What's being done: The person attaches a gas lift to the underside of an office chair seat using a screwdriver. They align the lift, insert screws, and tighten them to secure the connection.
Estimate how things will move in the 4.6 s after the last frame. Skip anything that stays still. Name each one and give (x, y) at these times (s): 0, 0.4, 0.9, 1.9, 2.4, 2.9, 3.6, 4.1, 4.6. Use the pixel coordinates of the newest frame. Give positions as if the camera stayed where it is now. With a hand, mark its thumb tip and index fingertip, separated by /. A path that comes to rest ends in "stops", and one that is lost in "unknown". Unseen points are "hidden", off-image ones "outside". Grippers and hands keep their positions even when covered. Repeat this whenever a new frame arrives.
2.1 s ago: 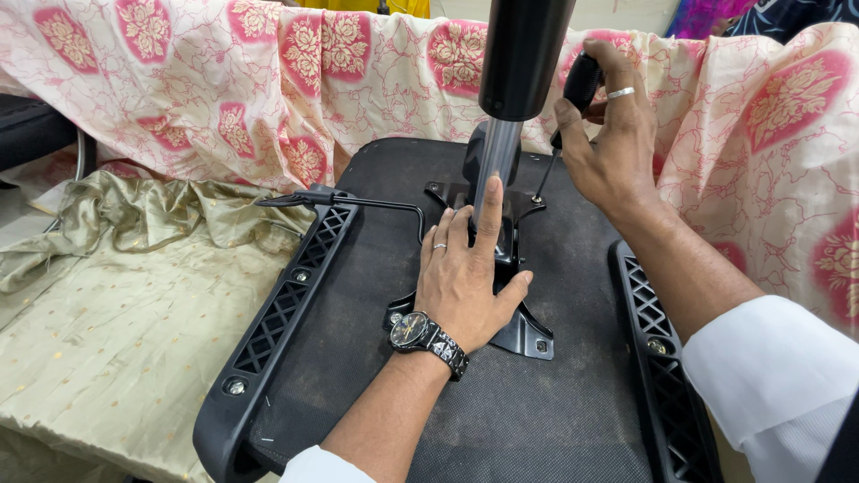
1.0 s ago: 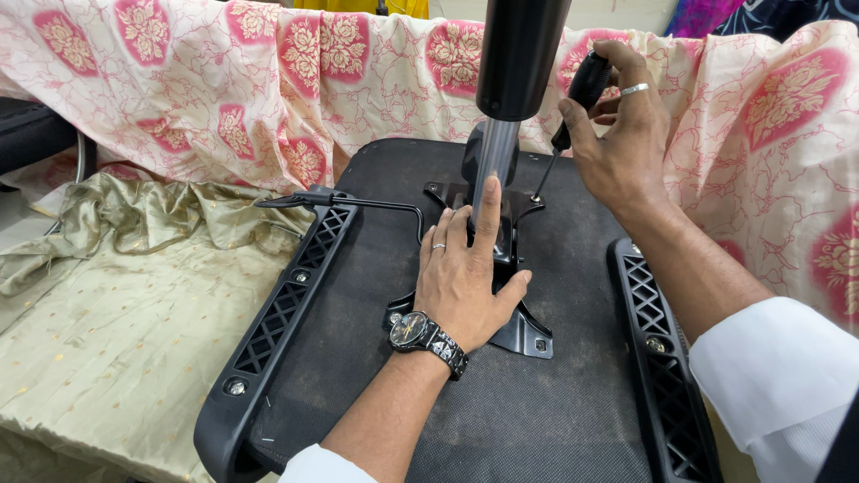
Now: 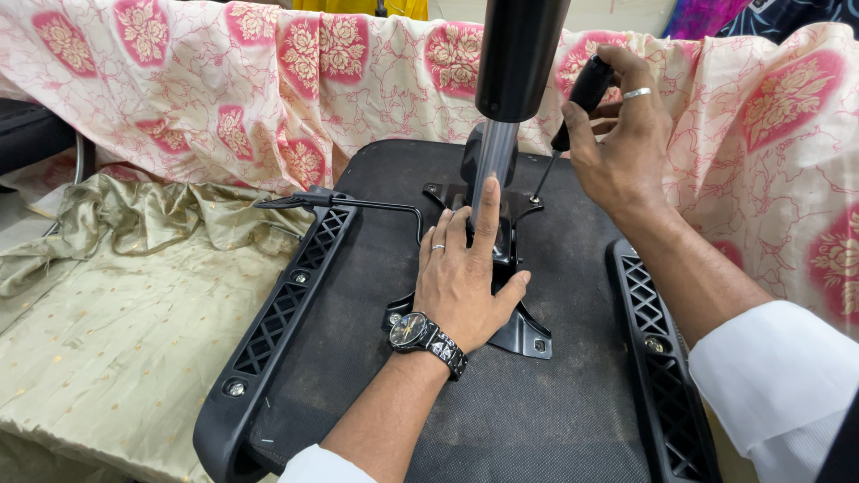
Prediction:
right hand: (571, 106)/(605, 54) (568, 103)/(597, 50) (573, 103)/(598, 48) (556, 103)/(584, 57) (557, 101)/(586, 56) (569, 102)/(600, 58) (568, 101)/(596, 57) (569, 98)/(598, 49) (553, 102)/(585, 52)

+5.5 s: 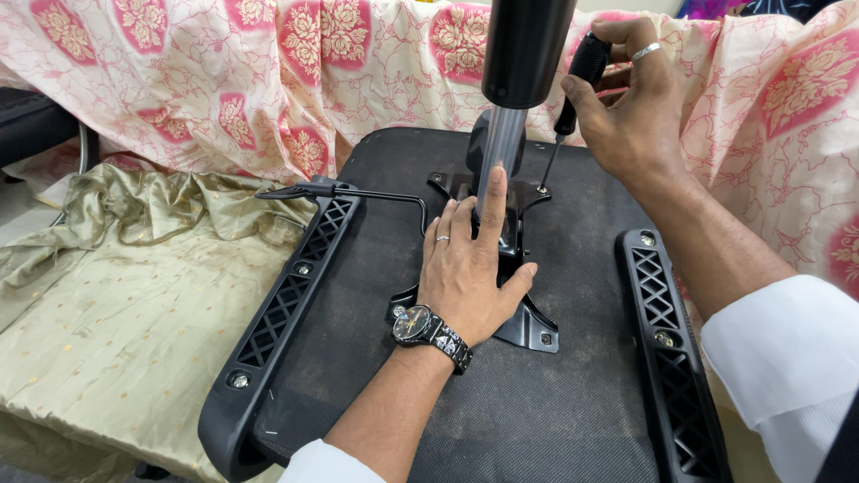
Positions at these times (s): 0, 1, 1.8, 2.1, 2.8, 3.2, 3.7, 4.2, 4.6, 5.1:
black-handled screwdriver: (570, 110) (570, 107) (567, 104) (557, 107) (571, 104) (579, 104) (592, 108) (593, 107) (581, 103) (581, 106)
left hand: (529, 268)/(491, 168) (530, 266)/(491, 167) (521, 244)/(448, 167) (508, 211)/(486, 203) (508, 207)/(487, 196) stops
right hand: (573, 84)/(601, 40) (575, 70)/(599, 41) (573, 67)/(596, 23) (549, 75)/(571, 27) (574, 68)/(602, 27) (578, 65)/(616, 27) (600, 69)/(640, 41) (600, 74)/(644, 30) (600, 66)/(616, 23) (589, 67)/(610, 33)

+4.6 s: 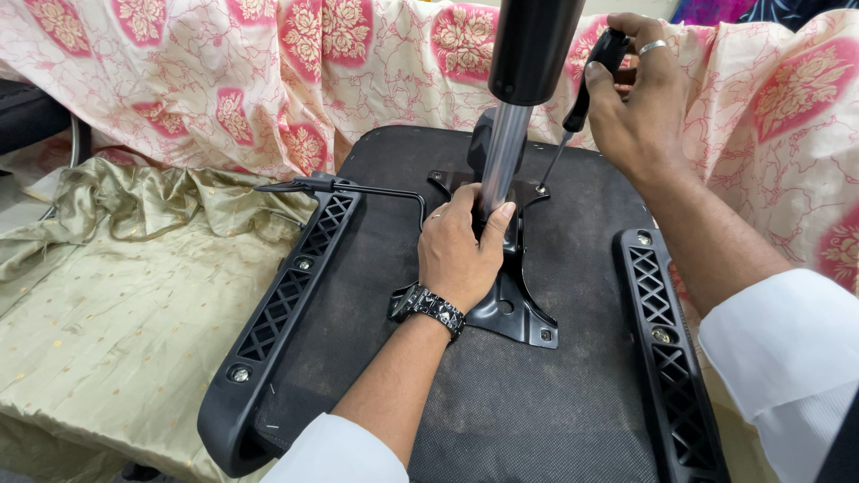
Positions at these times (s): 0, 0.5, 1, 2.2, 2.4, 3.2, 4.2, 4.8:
black-handled screwdriver: (581, 105) (581, 107) (581, 107) (601, 274) (603, 285) (601, 286) (606, 290) (602, 273)
left hand: (512, 204)/(487, 195) (515, 203)/(489, 195) (515, 204)/(486, 194) (511, 209)/(487, 197) (511, 208)/(488, 197) (512, 209)/(486, 194) (495, 243)/(476, 204) (303, 244)/(304, 243)
right hand: (599, 69)/(616, 26) (589, 69)/(611, 36) (591, 68)/(616, 33) (544, 232)/(534, 219) (538, 245)/(529, 221) (534, 250)/(528, 223) (536, 250)/(531, 221) (533, 237)/(528, 218)

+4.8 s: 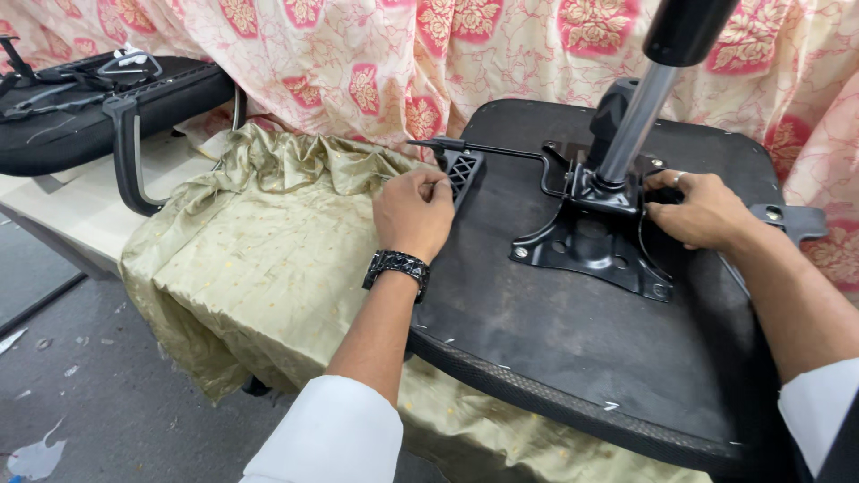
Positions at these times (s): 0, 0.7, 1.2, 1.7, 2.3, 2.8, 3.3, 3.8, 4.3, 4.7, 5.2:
black-handled screwdriver: (718, 254) (724, 262) (733, 281) (748, 280) (741, 266) (741, 269) (773, 279) (774, 280) (781, 290) stops
small metal screw: hidden hidden hidden hidden hidden hidden hidden (646, 252) (635, 232) (711, 294) (723, 308)
left hand: (443, 183)/(442, 183) (394, 250)/(392, 232) (415, 249)/(407, 227) (402, 247)/(404, 249) (395, 249)/(385, 246) (408, 186)/(407, 196) (532, 176)/(520, 181) (656, 259)/(642, 244) (646, 235)/(633, 216) (713, 299)/(714, 277) (710, 313)/(722, 302)
right hand: (649, 210)/(644, 193) (656, 205)/(662, 195) (667, 211)/(678, 205) (682, 205)/(696, 197) (680, 206)/(689, 199) (687, 218)/(687, 203) (696, 231)/(697, 210) (697, 233)/(693, 207) (715, 230)/(698, 206) stops

